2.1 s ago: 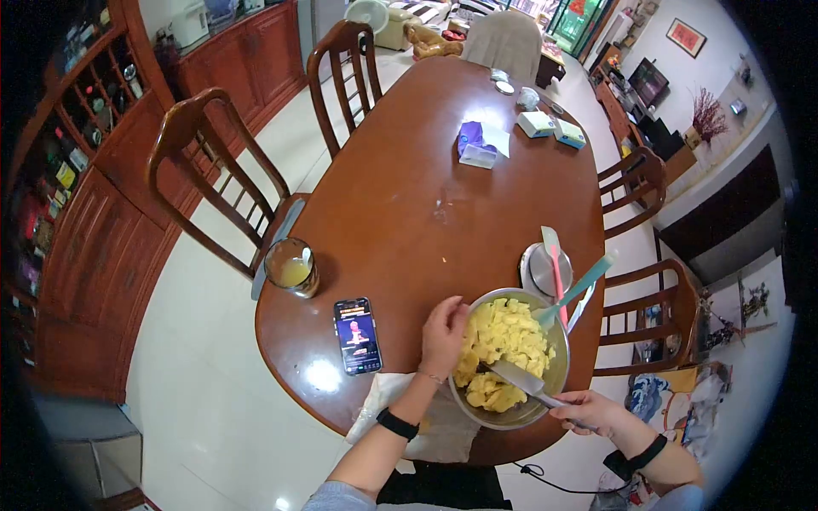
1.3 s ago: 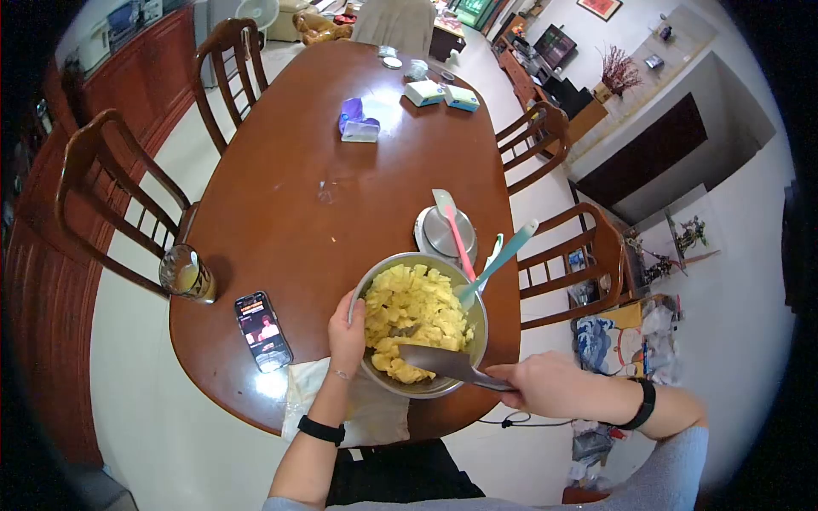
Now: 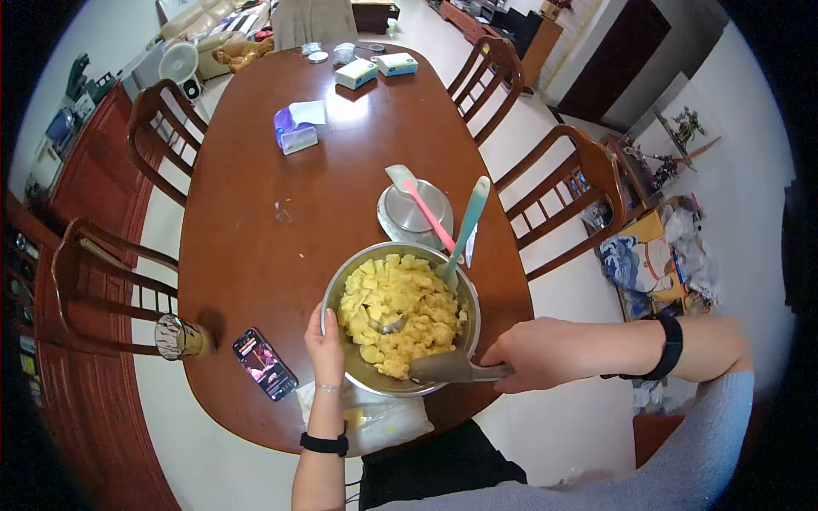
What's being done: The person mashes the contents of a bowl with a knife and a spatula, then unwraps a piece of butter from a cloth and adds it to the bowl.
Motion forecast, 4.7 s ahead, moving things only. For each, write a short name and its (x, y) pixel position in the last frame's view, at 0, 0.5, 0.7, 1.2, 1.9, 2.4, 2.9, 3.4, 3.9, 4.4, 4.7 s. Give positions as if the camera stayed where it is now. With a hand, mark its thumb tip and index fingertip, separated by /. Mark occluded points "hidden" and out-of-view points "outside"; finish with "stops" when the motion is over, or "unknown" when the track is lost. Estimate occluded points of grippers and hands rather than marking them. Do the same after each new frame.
steel kitchen knife: (463, 370) (436, 368) (442, 365) (469, 371) (441, 363) (477, 341) (468, 337) (454, 339) (436, 346) (461, 353) (459, 353)
left hand: (331, 310)/(330, 298) (329, 310)/(332, 301) (332, 303)/(335, 293) (336, 300)/(337, 290) (336, 304)/(337, 294) (318, 317)/(318, 305) (338, 337)/(332, 321) (338, 333)/(335, 317) (335, 334)/(333, 320) (336, 323)/(334, 309) (338, 319)/(335, 304)
right hand: (505, 387)/(499, 374) (459, 378)/(450, 377) (474, 367)/(460, 373) (523, 397)/(503, 375) (463, 374)/(450, 365) (529, 381)/(516, 350) (523, 361)/(498, 337) (502, 362)/(477, 340) (458, 365)/(446, 353) (507, 387)/(497, 363) (509, 378)/(491, 349)

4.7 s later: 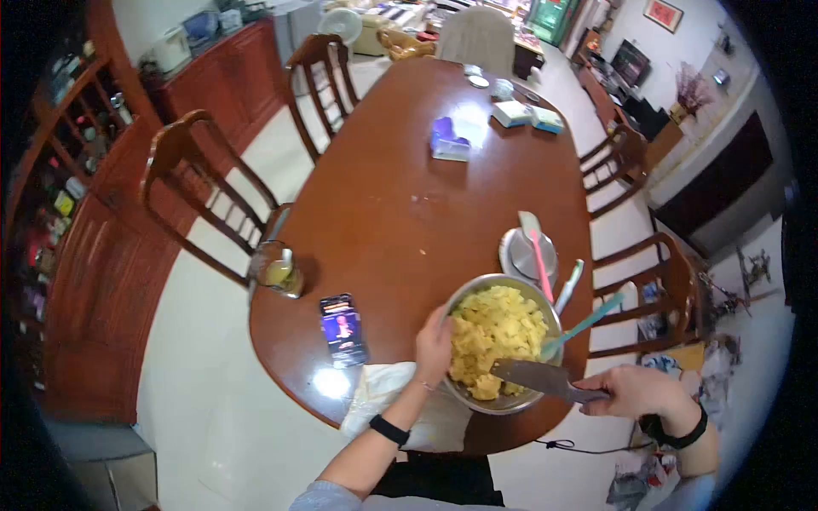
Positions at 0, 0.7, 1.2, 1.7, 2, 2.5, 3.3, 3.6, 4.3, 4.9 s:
steel kitchen knife: (552, 382) (550, 396) (549, 384) (526, 386) (534, 386) (540, 376) (517, 362) (516, 360) (525, 377) (550, 384)
right hand: (584, 412)/(574, 388) (585, 423)/(574, 402) (584, 418)/(568, 392) (552, 413)/(536, 391) (562, 418)/(545, 399) (580, 408)/(567, 378) (552, 391)/(535, 369) (549, 385)/(538, 364) (549, 398)/(538, 388) (578, 423)/(572, 400)

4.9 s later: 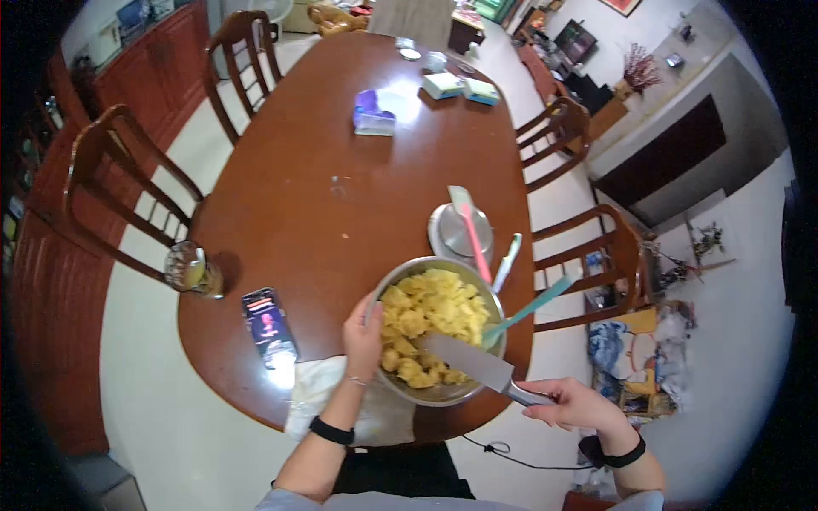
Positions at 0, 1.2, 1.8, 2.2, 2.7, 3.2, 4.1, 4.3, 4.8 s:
metal bowl of yellow food chunks: (436, 331) hidden (440, 337) (441, 340) (446, 340) stops
steel kitchen knife: (492, 373) (477, 366) (475, 364) (468, 380) (480, 338) (502, 364) (498, 352) (503, 351) (489, 353)
right hand: (528, 414)/(519, 388) (508, 400)/(498, 378) (489, 383)/(486, 373) (488, 397)/(481, 386) (474, 326)/(481, 332) (567, 357)/(552, 378) (549, 331)/(537, 354) (567, 315)/(552, 338) (530, 337)/(518, 359)

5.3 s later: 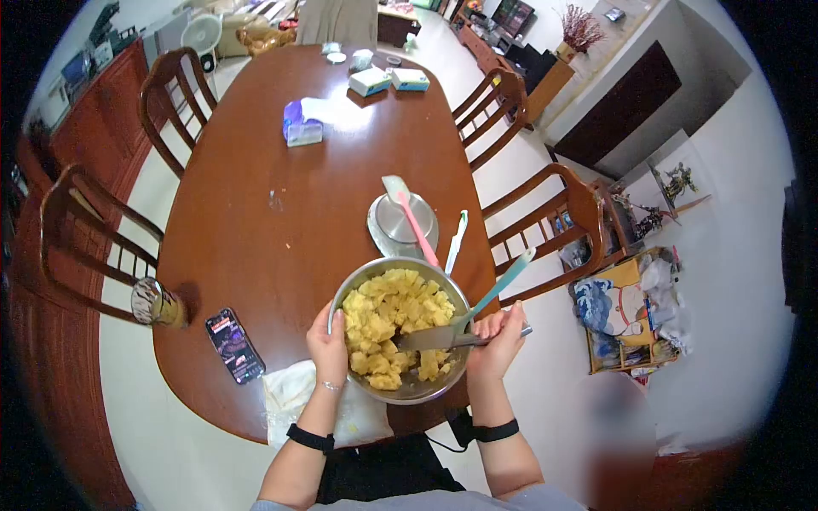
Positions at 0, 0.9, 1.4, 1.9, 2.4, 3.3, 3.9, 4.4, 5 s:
steel kitchen knife: (450, 337) (465, 343) (442, 354) (478, 341) (449, 340) (427, 355) (441, 351) (429, 347) (416, 358)
left hand: (339, 311)/(339, 299) (341, 315)/(341, 304) (337, 323)/(336, 310) (339, 327)/(338, 316) (343, 336)/(336, 325) (342, 296)/(339, 287) (334, 337)/(330, 320) stops
right hand: (521, 303)/(506, 321) (479, 320)/(475, 338) (423, 350)/(426, 358) (524, 325)/(509, 349) (487, 324)/(479, 329) (496, 343)/(494, 364) (488, 338)/(490, 365) (440, 344)/(451, 362) (448, 343)/(454, 368)

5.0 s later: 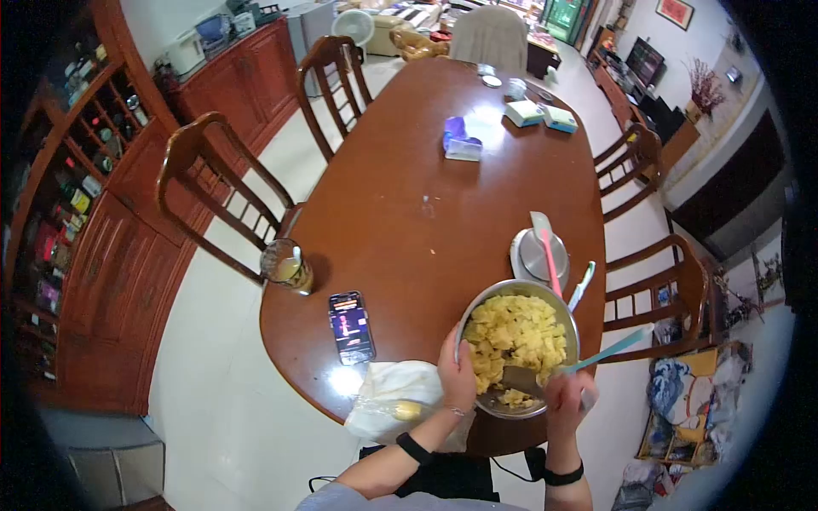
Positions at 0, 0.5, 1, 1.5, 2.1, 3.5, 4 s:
steel kitchen knife: (537, 385) (554, 392) (544, 370) (546, 376) (568, 375) (573, 364) (565, 359)
left hand: (464, 343)/(461, 326) (467, 312)/(467, 301) (464, 315)/(464, 301) (466, 319)/(464, 304) stops
right hand: (569, 378)/(563, 402) (617, 403)/(604, 415) (605, 357)/(593, 378) (595, 366)/(585, 384) (646, 368)/(629, 386) (632, 368)/(614, 384) (615, 344)/(599, 362)

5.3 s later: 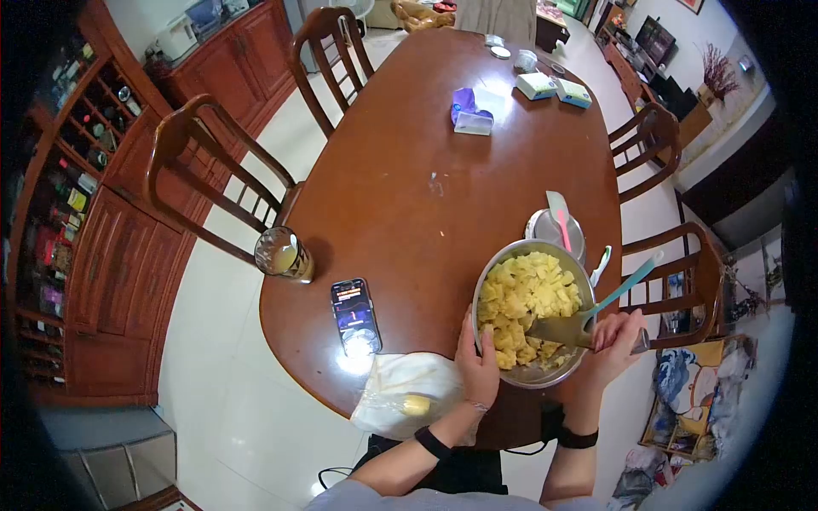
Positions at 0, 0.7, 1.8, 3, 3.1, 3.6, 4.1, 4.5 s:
metal bowl of yellow food chunks: (534, 313) (536, 319) hidden (528, 334) stops
steel kitchen knife: (575, 333) (574, 339) (589, 364) (571, 359) (574, 353) (563, 354) (558, 350) (583, 373)
right hand: (637, 311)/(620, 334) (630, 315)/(617, 332) (646, 360)/(628, 383) (640, 340)/(625, 357) (640, 329)/(627, 347) (623, 333)/(611, 349) (607, 326)/(596, 344) (649, 372)/(628, 389)

